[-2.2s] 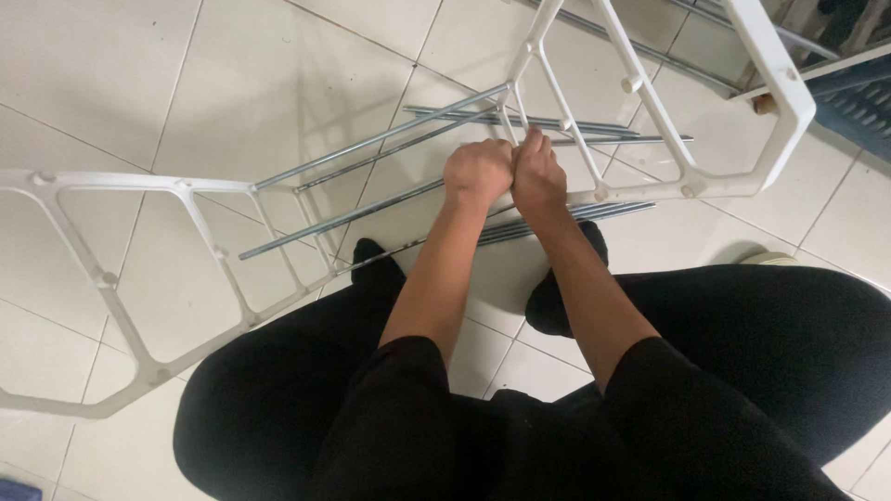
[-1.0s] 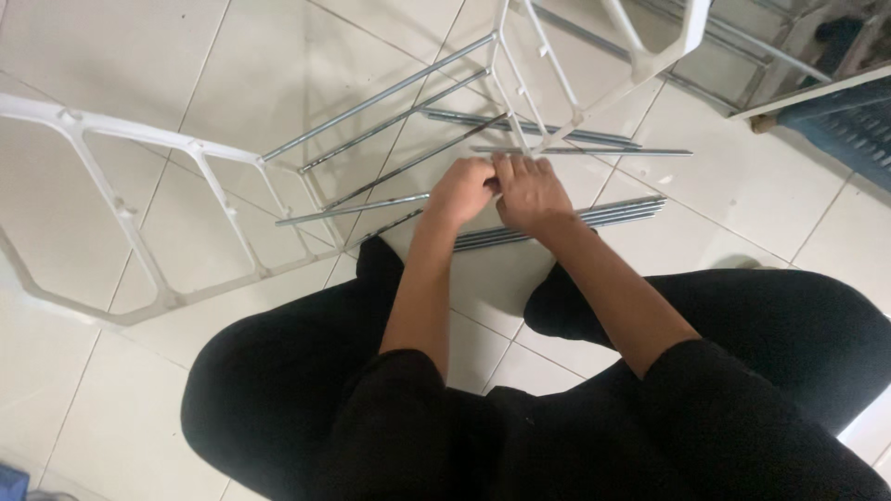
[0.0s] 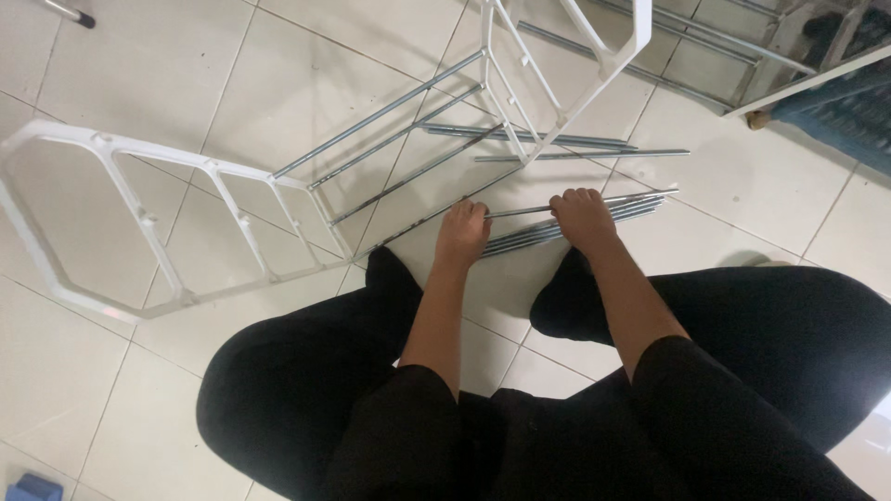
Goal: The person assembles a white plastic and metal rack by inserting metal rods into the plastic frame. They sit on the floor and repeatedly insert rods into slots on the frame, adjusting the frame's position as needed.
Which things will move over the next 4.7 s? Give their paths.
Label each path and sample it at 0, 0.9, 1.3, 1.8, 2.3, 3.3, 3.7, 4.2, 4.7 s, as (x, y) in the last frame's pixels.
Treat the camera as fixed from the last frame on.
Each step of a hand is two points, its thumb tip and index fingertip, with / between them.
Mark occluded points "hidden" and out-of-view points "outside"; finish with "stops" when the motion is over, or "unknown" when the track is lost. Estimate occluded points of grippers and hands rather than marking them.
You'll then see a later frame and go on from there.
white plastic rack frame with metal crossbars: (415, 175) (411, 176) (404, 187) (393, 187) (414, 184) (455, 227) (457, 220) (465, 218) (468, 212)
silver metal rod: (564, 206) (552, 219) hidden hidden hidden hidden hidden hidden hidden
silver metal rod: (379, 114) (375, 115) (370, 125) (363, 122) (386, 124) (473, 167) (493, 169) (501, 162) (512, 165)
left hand: (491, 222)/(484, 215) (452, 241)/(448, 224) (441, 233)/(436, 218) (350, 184)/(333, 176) (323, 200)/(266, 197) (343, 174)/(334, 165) (367, 163)/(363, 164) (347, 156)/(351, 156) (363, 171)/(364, 168)
right hand: (555, 215)/(558, 209) (529, 243)/(537, 207) (550, 228)/(557, 205) (455, 162)/(457, 135) (516, 143)/(523, 103) (386, 184)/(372, 155) (367, 173)/(367, 158) (362, 167)/(379, 167) (359, 175)/(348, 174)

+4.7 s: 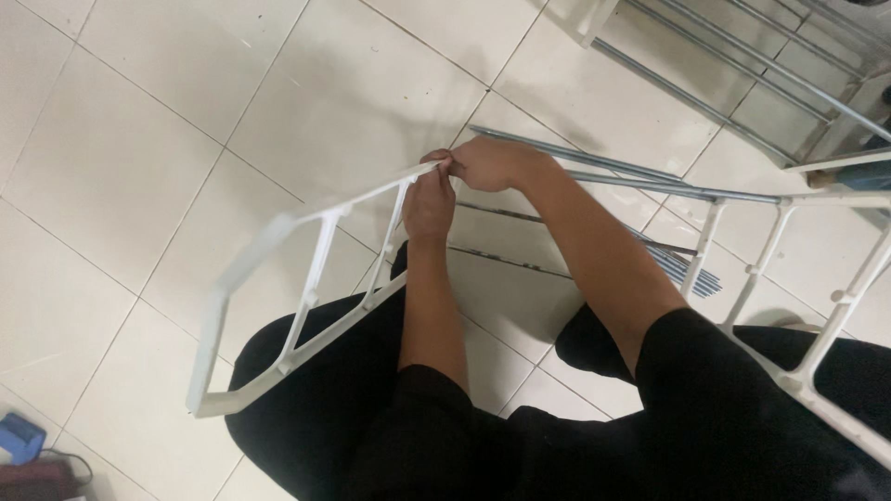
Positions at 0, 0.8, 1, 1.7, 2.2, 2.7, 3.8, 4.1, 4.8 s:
white plastic rack frame with metal crossbars: (550, 223) (557, 224) (556, 219) (548, 206) (559, 216) (560, 220) (510, 191) (505, 192) (507, 205)
silver metal rod: (613, 181) (610, 180) (613, 189) (604, 164) (626, 177) (601, 189) (522, 99) (515, 89) (504, 124)
left hand: (445, 163)/(445, 159) (435, 161)/(434, 156) (444, 163)/(441, 156) (444, 152)/(445, 141) (448, 155)/(445, 150) (425, 153)/(429, 139) (393, 153)/(384, 147) (421, 182)/(367, 169) (583, 160)/(605, 115)
right hand: (446, 168)/(430, 164) (449, 169)/(458, 164) (450, 170)/(445, 173) (461, 165)/(461, 151) (454, 157)/(438, 157) (456, 170)/(482, 188) (623, 185)/(665, 150) (630, 152)/(677, 113) (643, 145)/(671, 115)

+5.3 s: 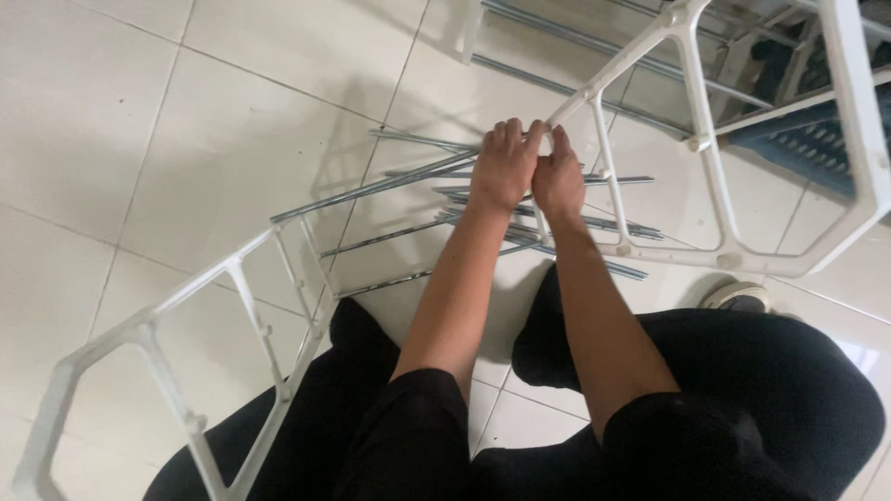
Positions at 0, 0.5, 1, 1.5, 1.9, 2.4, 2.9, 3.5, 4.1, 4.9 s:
white plastic rack frame with metal crossbars: (432, 225) (429, 230) (425, 228) (426, 226) (417, 221) (421, 227) (427, 207) (430, 214) (433, 223) (425, 234)
silver metal rod: (411, 177) (409, 182) (404, 181) (401, 182) (390, 150) (398, 183) (404, 160) (393, 165) (394, 184) (383, 195)
left hand: (530, 154)/(535, 132) (528, 154)/(525, 150) (522, 147)/(515, 152) (524, 147)/(519, 158) (521, 141)/(512, 153) (513, 153)/(513, 163) (523, 144)/(523, 137) (521, 129)/(506, 151) (520, 142)/(513, 157) (504, 153)/(498, 157)
right hand: (541, 159)/(558, 132) (547, 127)/(546, 129) (543, 121)/(542, 127) (547, 119)/(544, 125) (546, 125)/(542, 127) (538, 124)/(538, 129) (553, 114)/(544, 124) (536, 119)/(530, 130) (535, 121)/(529, 134) (522, 123)/(521, 128)

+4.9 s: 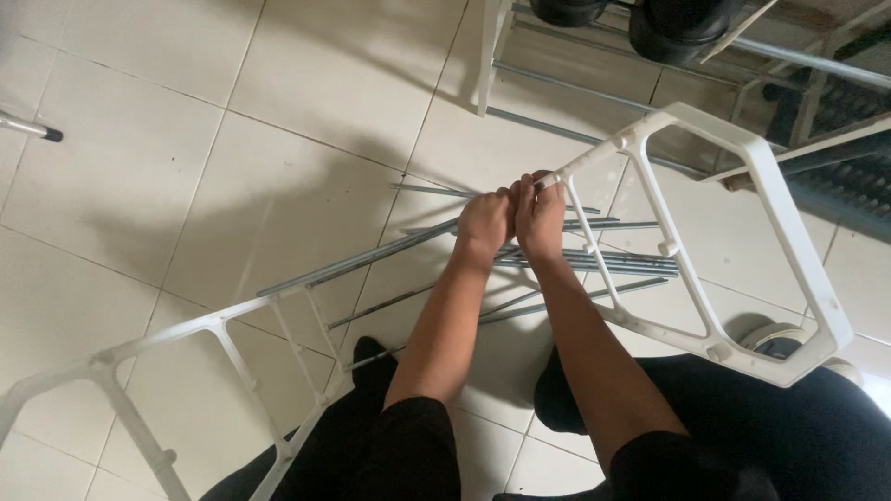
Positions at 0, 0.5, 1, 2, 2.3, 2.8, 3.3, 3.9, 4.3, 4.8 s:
white plastic rack frame with metal crossbars: (436, 287) (428, 288) (425, 285) (426, 279) (431, 272) (429, 276) (423, 283) (427, 276) (426, 273) (412, 259)
silver metal rod: (397, 245) (392, 240) (389, 238) (390, 236) (387, 218) (390, 221) (376, 215) (356, 218) (368, 232) (321, 226)
left hand: (512, 202)/(507, 205) (508, 196)/(501, 206) (501, 200)/(497, 203) (503, 196)/(497, 199) (508, 186)/(495, 195) (481, 202)/(483, 199) (496, 200)/(474, 198) (492, 195)/(447, 207) (477, 210)/(459, 198) (414, 191)/(412, 186)
right hand: (527, 179)/(527, 183) (515, 185)/(514, 188) (518, 184)/(513, 190) (520, 174)/(519, 177) (522, 173)/(519, 179) (520, 173)/(520, 177) (509, 176)/(509, 185) (520, 171)/(523, 172) (509, 164)/(513, 171) (473, 144)/(483, 140)

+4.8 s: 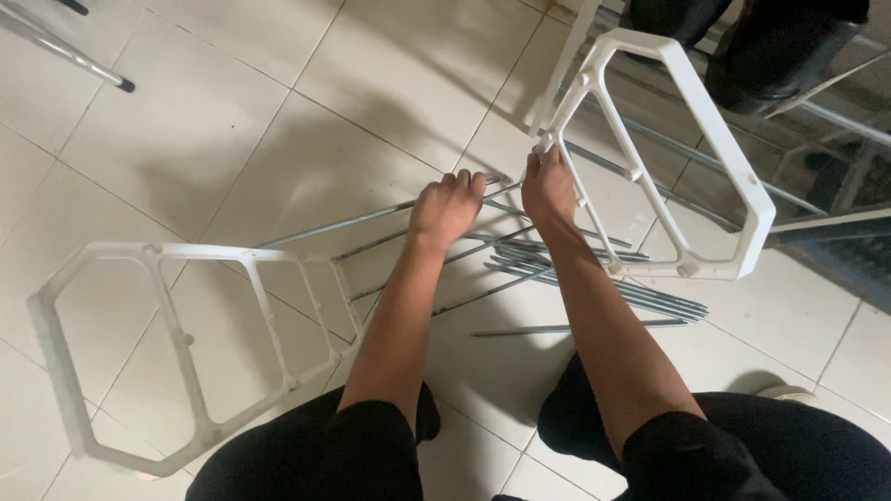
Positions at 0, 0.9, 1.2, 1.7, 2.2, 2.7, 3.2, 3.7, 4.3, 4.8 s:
white plastic rack frame with metal crossbars: (448, 260) (441, 274) (441, 274) (441, 274) (441, 274) (429, 286) (429, 270) (427, 265) (410, 258) (447, 291)
silver metal rod: (379, 213) (429, 244) (439, 289) (527, 355) (587, 334) (576, 331) (566, 334) (566, 334) (566, 334) hidden
left hand: (469, 192)/(468, 188) (526, 237)/(533, 221) (545, 281)/(562, 259) (574, 325)/(574, 304) (551, 337)/(539, 325) (475, 331)/(470, 318) (447, 317)/(448, 311) (453, 311)/(439, 310) (425, 313)/(404, 322) (460, 378)/(431, 375)
right hand: (533, 155)/(541, 152) (542, 235)/(554, 215) (551, 272)/(551, 259) (643, 322)/(647, 304) (614, 321)/(617, 313) (613, 337)/(624, 326) (564, 319)/(572, 295) (522, 279)/(515, 262) (511, 292)/(514, 289) (567, 375)/(574, 374)

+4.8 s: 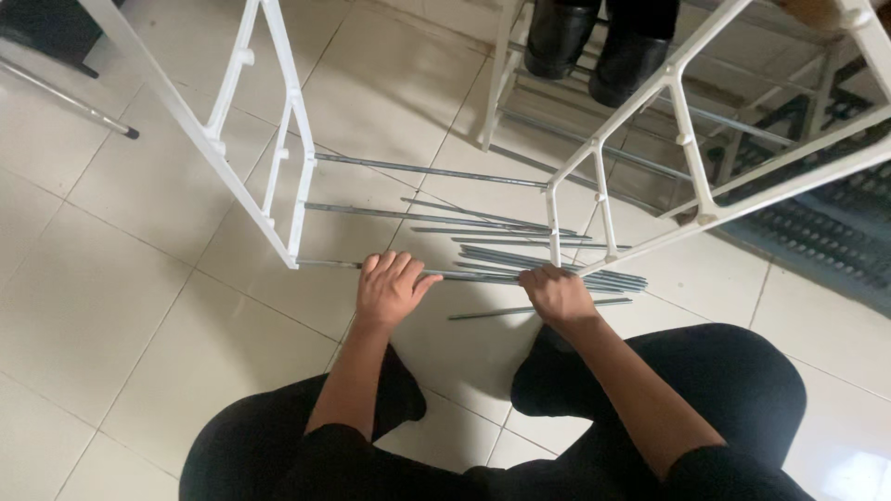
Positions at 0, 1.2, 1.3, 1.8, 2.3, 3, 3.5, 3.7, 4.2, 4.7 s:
white plastic rack frame with metal crossbars: (429, 218) (556, 191) (552, 185) (587, 234) (580, 245) (587, 252) (590, 251) (592, 252) (574, 239) (574, 225)
left hand: (439, 276)/(416, 274) (398, 167)/(405, 189) (413, 170)/(398, 199) (436, 216)/(439, 236) (442, 228)/(424, 241) (439, 238)/(427, 231) (437, 238)/(425, 245) (434, 239)/(425, 245) (424, 230)/(418, 242) (423, 225)/(418, 239)
right hand: (526, 283)/(532, 283) (569, 261)/(589, 253) (556, 255)/(563, 239) (458, 270)/(453, 249) (440, 267)/(447, 261) (440, 277)/(445, 257) (435, 286)/(439, 262) (434, 286)/(438, 260) (421, 286)/(453, 284) (475, 278)/(485, 259)

